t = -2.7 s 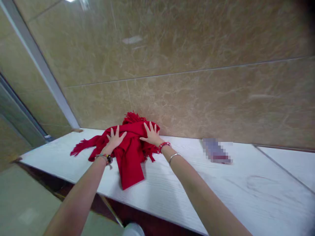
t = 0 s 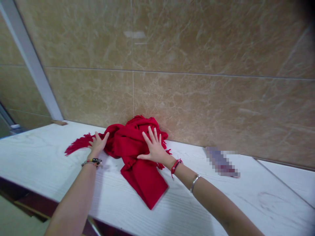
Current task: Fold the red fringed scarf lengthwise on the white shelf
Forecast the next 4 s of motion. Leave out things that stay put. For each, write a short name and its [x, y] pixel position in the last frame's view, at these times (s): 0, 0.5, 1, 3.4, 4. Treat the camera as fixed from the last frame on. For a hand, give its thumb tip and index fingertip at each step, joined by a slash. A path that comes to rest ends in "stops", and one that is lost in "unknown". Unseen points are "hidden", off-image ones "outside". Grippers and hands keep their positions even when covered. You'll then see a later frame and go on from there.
red fringed scarf: [150, 134] [151, 136] [153, 136] [217, 164] hidden
left hand: [109, 133]/[96, 132] [123, 133]/[121, 129] [119, 136]/[113, 127] [154, 152]/[159, 133] [156, 150]/[162, 140]
right hand: [138, 159]/[143, 133] [131, 149]/[133, 131] [142, 144]/[141, 133] [195, 161]/[190, 157] unknown

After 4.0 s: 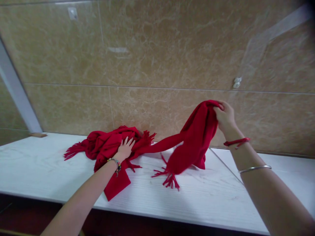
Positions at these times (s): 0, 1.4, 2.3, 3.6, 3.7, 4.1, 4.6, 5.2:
red fringed scarf: hidden [189, 167] [163, 165] [180, 162] [177, 160] [181, 168] [183, 161] [184, 161]
left hand: [130, 150]/[136, 141] [164, 151]/[166, 147] [146, 144]/[146, 138] [162, 154]/[163, 147] [154, 148]/[155, 142] [163, 157]/[167, 149] [143, 148]/[150, 142] [162, 158]/[166, 157]

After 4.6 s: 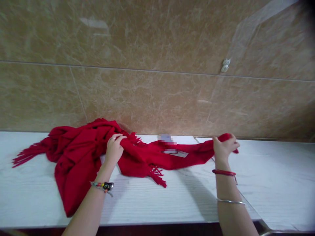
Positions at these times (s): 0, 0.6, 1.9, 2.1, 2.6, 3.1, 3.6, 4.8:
red fringed scarf: [165, 156] [166, 156] [165, 158] [162, 155] [166, 147] [167, 164] [167, 164] [158, 164]
left hand: [118, 145]/[127, 138] [143, 155]/[147, 153] [147, 155]/[149, 153] [146, 151]/[147, 152] [127, 138]/[129, 139] [151, 153]/[153, 143] [152, 154]/[149, 154] [143, 124]/[141, 127]

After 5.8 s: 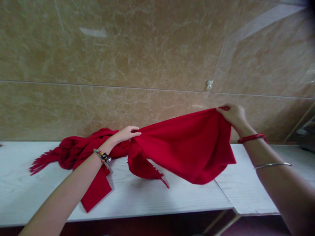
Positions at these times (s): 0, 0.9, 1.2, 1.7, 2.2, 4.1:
red fringed scarf: [185, 146] [189, 155] [191, 159] [189, 154] [159, 152] [166, 171]
left hand: [143, 135]/[141, 137] [133, 150]/[136, 152] [154, 138]/[156, 132] [147, 141]/[147, 143] [107, 131]/[105, 137] [111, 154]/[112, 144]
right hand: [211, 111]/[210, 114] [183, 108]/[184, 111] [179, 121]/[180, 123] [188, 123]/[187, 123] [175, 135]/[178, 138] [156, 159]/[153, 153]

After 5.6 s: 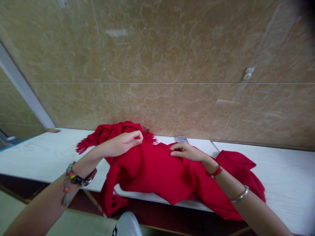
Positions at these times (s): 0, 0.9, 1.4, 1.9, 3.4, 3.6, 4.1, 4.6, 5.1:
red fringed scarf: [180, 176] [179, 174] [182, 174] [180, 169] [169, 181] [168, 182] [176, 178] [142, 162] [140, 174]
left hand: [142, 139]/[138, 143] [133, 167]/[135, 160] [112, 175]/[124, 158] [107, 178]/[112, 180] [154, 161]/[156, 156] [181, 158]/[184, 152] [189, 145]/[186, 147] unknown
right hand: [170, 153]/[175, 158] [157, 157]/[154, 152] [159, 176]/[153, 167] [159, 170]/[158, 171] [209, 164]/[205, 158] [212, 162]/[209, 162] [202, 146]/[201, 146] [204, 163]/[203, 158] [183, 161]/[182, 156]

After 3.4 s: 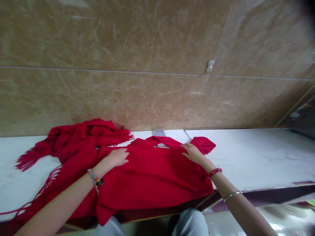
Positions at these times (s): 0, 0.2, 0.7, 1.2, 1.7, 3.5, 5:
red fringed scarf: [145, 178] [145, 180] [149, 175] [114, 165] [112, 180] [128, 148] [133, 173]
left hand: [129, 161]/[132, 155] [156, 153]/[159, 146] [161, 139]/[159, 141] unknown
right hand: [181, 154]/[178, 148] [183, 152]/[181, 151] [173, 138]/[172, 139] [177, 153]/[176, 149] [158, 155]/[157, 150] [198, 111]/[198, 110] [173, 147]/[171, 149]

